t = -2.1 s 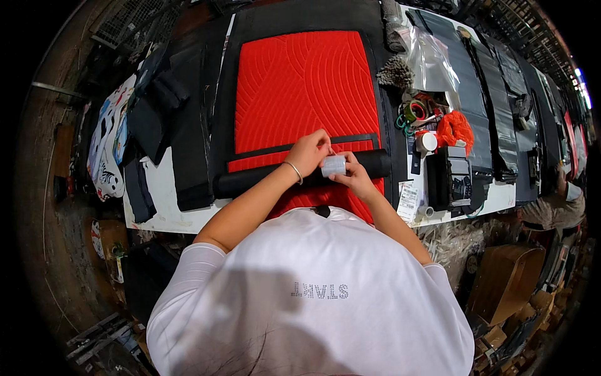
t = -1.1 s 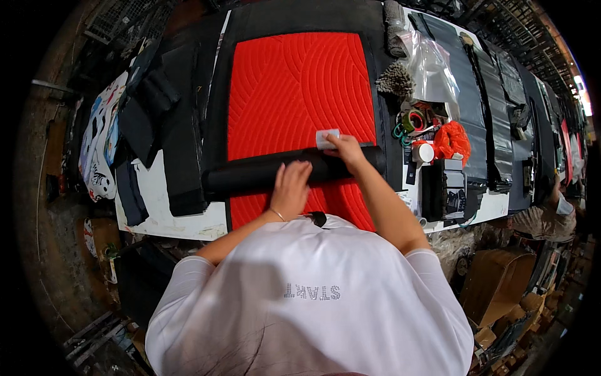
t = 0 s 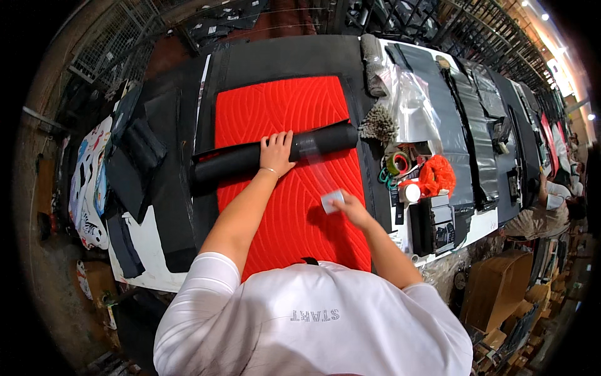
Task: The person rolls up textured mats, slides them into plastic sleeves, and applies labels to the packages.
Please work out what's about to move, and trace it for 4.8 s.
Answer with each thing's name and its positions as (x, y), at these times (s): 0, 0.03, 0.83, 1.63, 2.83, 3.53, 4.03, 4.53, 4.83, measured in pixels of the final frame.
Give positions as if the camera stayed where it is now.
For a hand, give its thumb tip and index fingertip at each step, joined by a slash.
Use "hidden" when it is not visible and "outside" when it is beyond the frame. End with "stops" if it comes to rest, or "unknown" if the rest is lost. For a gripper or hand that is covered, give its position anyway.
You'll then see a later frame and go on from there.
red textured mat with black backing: (276, 153) (276, 153) (293, 222) (301, 253) (224, 222) (304, 195) (334, 202) (336, 207) (332, 204)
roll of clear tape: (332, 201) (337, 207) (389, 250) (382, 292) (406, 218) (396, 225) stops
gray plastic sleeve: (169, 183) (169, 183) (169, 183) (169, 183) (169, 183) (169, 183) (169, 183) (170, 180) (159, 167)
left hand: (292, 163)/(290, 132) (292, 164)/(290, 133) (298, 246)/(296, 221) (308, 276)/(320, 254) (245, 264)/(229, 239) (296, 247)/(287, 218) (203, 239)/(203, 231) (180, 231)/(181, 230) (163, 208)/(162, 205)
right hand: (331, 198)/(328, 195) (335, 203)/(334, 200) (383, 237)/(378, 222) (370, 261)/(369, 259) (384, 209)/(393, 205) (337, 279)/(361, 237) (345, 252)/(364, 220) stops

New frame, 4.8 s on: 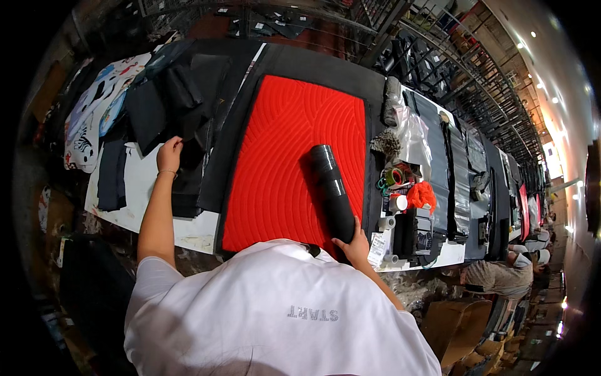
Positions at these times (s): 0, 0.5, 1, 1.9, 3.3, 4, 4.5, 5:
red textured mat with black backing: (333, 197) (338, 195) (312, 239) (321, 246) (317, 223) hidden hidden hidden
gray plastic sleeve: (195, 108) (239, 148) (231, 154) (242, 153) (324, 141) (331, 153) (332, 177) (330, 178)
left hand: (184, 145)/(183, 142) (279, 202)/(283, 194) (255, 211)/(257, 208) (270, 228)/(270, 229) (303, 196)/(301, 196) (295, 214)/(292, 214) (295, 243)/(291, 247) (292, 256)/(292, 252)
right hand: (334, 241)/(359, 216) (336, 239)/(359, 214) (337, 284)/(350, 252) (341, 274)/(340, 255) (340, 188)/(340, 190) (339, 219)/(341, 214) (336, 255)/(335, 258) (301, 255)/(303, 248)

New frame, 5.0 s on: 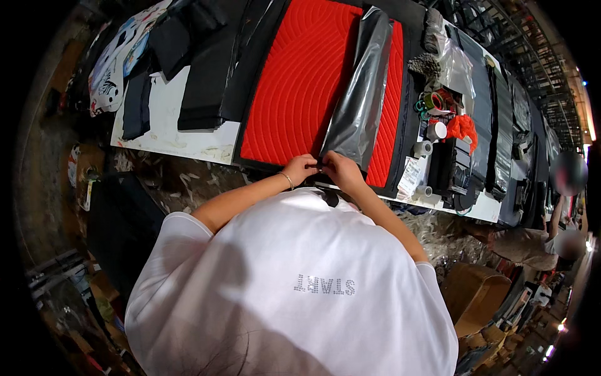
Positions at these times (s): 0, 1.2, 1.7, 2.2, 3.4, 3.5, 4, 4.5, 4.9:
gray plastic sleeve: (362, 89) (360, 95) (366, 90) (362, 91) (360, 81) (353, 79) (353, 77) (354, 74) (355, 80)
left hand: (317, 172)/(317, 168) (321, 172)/(317, 167) (316, 171)/(319, 171) (306, 172)/(315, 163) (320, 122)/(312, 124) (318, 112)/(312, 114) (337, 122)/(337, 94) (336, 129)/(341, 90) (332, 140)/(340, 103)
right hand: (326, 169)/(328, 161) (344, 186)/(348, 177) (325, 173)/(326, 166) (384, 249)/(383, 249) (350, 154)/(353, 157) (349, 141)/(351, 144) (348, 144)/(347, 152) (362, 164)/(362, 166) (364, 167)/(363, 168)

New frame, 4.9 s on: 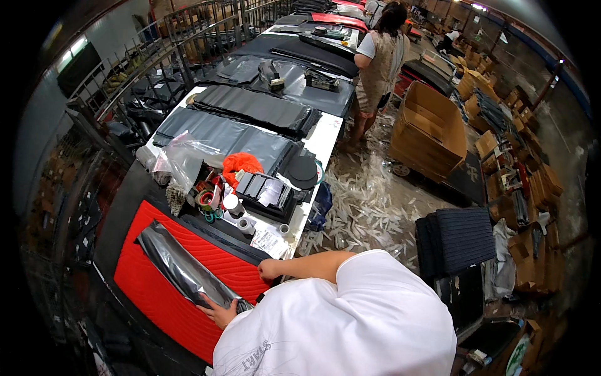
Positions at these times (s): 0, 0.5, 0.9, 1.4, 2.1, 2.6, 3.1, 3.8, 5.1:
white shipping label: (269, 243) (269, 243) (269, 243) (269, 243) (264, 239) (217, 298) (214, 306) (237, 307) (227, 296)
left hand: (232, 303)/(198, 294) (236, 296)/(203, 290) (222, 302)/(199, 302) (237, 299)/(203, 289) (239, 300)/(223, 284) (233, 305)/(211, 296) (230, 314)/(206, 305) (229, 308)/(230, 307) (193, 299)/(199, 293)
right hand: (261, 278)/(262, 278) (267, 270)/(270, 269) (269, 266)/(272, 268) (291, 249)/(286, 243) (279, 245)/(274, 241) (241, 299)/(236, 294) (239, 312)/(243, 310) (242, 308)/(244, 303) (307, 277)/(303, 267)

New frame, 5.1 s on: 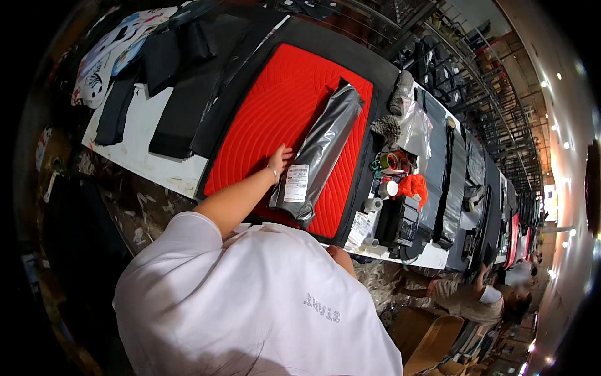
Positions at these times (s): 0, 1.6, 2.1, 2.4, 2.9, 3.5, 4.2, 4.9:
gray plastic sleeve: (321, 150) (432, 59) hidden hidden hidden hidden hidden hidden
red textured mat with black backing: (286, 132) (286, 132) (286, 132) (286, 132) (286, 132) (304, 132) (301, 136) (301, 130)
small dark product tag: hidden hidden hidden (402, 228) (376, 201) (321, 151) stops
left hand: (290, 146)/(291, 149) (352, 109)/(360, 97) (255, 220)/(271, 192) (242, 213)/(268, 191) (253, 220)/(270, 193) (260, 191)/(265, 186) (239, 200)/(247, 190) (247, 189)/(248, 177)
right hand: (326, 265)/(332, 260) (418, 212)/(401, 193) (358, 229)/(360, 226) (397, 226)/(403, 230) (380, 208)/(380, 204) (318, 227)/(318, 214) (308, 224)/(314, 211) (318, 199)/(325, 197)

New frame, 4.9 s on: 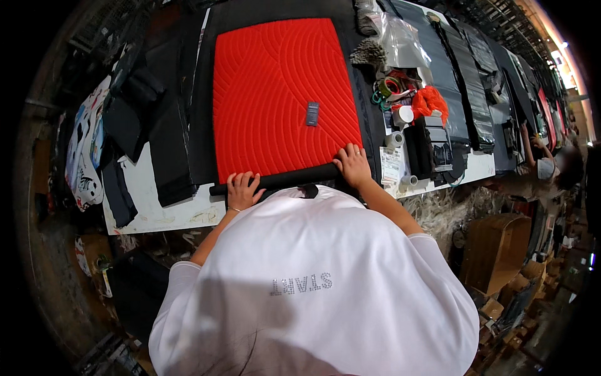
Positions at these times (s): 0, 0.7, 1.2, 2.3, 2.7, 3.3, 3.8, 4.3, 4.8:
roll of clear tape: (394, 140) (394, 140) (394, 140) (394, 140) (394, 140) (394, 140) (394, 140) (407, 138) (330, 145)
red textured mat with black backing: (284, 102) (286, 103) (280, 88) (291, 136) (292, 121) (291, 134) (291, 154) (298, 146) (287, 153)
left hand: (263, 188)/(257, 178) (270, 161)/(268, 153) (283, 135)/(281, 116) (265, 195)/(263, 172) (254, 119)/(248, 107) (280, 149)/(272, 129) (279, 153)/(274, 139) (281, 143)/(275, 131) (294, 146)/(291, 132)
right hand: (335, 161)/(342, 155) (328, 136)/(338, 131) (314, 103)/(326, 98) (323, 179)/(314, 158) (313, 164)/(306, 129) (311, 149)/(302, 124) (377, 135)/(382, 126) (395, 132)/(397, 135) (324, 157)/(324, 145)

